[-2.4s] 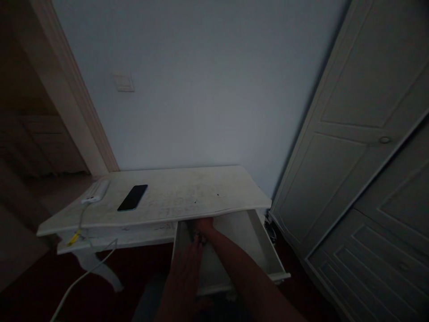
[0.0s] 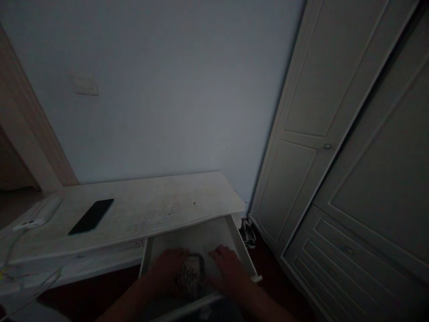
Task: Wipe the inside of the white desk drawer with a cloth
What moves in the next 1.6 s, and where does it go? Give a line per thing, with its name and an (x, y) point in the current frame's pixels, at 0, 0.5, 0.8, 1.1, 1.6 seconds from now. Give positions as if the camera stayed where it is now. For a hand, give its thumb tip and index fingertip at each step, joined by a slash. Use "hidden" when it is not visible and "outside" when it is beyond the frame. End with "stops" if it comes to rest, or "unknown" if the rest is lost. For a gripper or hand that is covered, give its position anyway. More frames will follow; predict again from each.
patterned cloth: (191, 274) (220, 236) (227, 261) (202, 284) (196, 237)
left hand: (180, 295)/(189, 257) (220, 237)/(217, 224) (228, 265)/(229, 259) (190, 289)/(196, 281) (187, 241)/(193, 227)
right hand: (206, 283)/(207, 258) (214, 289)/(220, 285) (217, 292)/(222, 287) (223, 295)/(226, 287) (223, 284)/(226, 289)

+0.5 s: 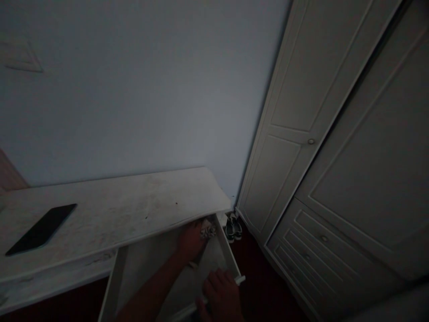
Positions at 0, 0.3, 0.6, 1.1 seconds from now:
patterned cloth: (204, 235) (211, 261) (184, 289) (179, 240)
left hand: (205, 237)/(202, 223) (212, 266)/(213, 258) (170, 297)/(178, 286) (168, 245)/(176, 228)
right hand: (196, 296)/(203, 290) (199, 300)/(204, 292) (205, 303)/(208, 292) (205, 290)/(208, 295)

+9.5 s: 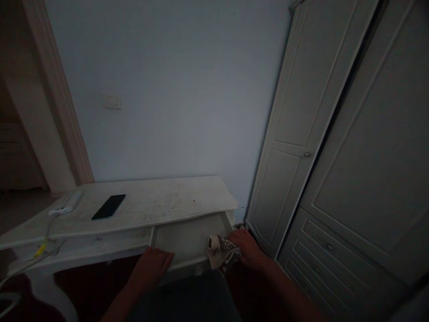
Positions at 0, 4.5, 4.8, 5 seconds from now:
patterned cloth: (223, 252) hidden hidden (226, 286)
left hand: (161, 262)/(171, 259) (188, 267)/(180, 272) stops

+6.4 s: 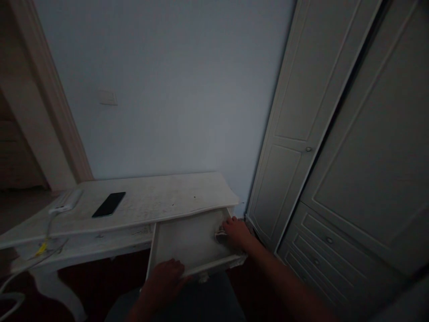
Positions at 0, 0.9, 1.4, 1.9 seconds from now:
patterned cloth: (225, 234) (228, 231) (229, 229) (206, 223)
left hand: (186, 276)/(182, 278) (187, 277)/(183, 274) (186, 278)/(184, 269) (188, 279)/(182, 279)

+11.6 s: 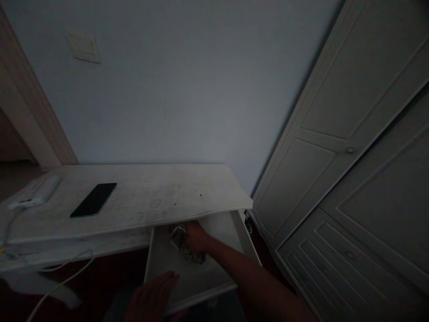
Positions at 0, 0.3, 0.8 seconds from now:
patterned cloth: (186, 243) (179, 278) (204, 270)
left hand: (181, 304)/(176, 278) (178, 300)/(172, 267) (192, 291)/(201, 250)
right hand: (183, 239)/(174, 223) (165, 280)/(158, 271) (215, 276)/(214, 261)

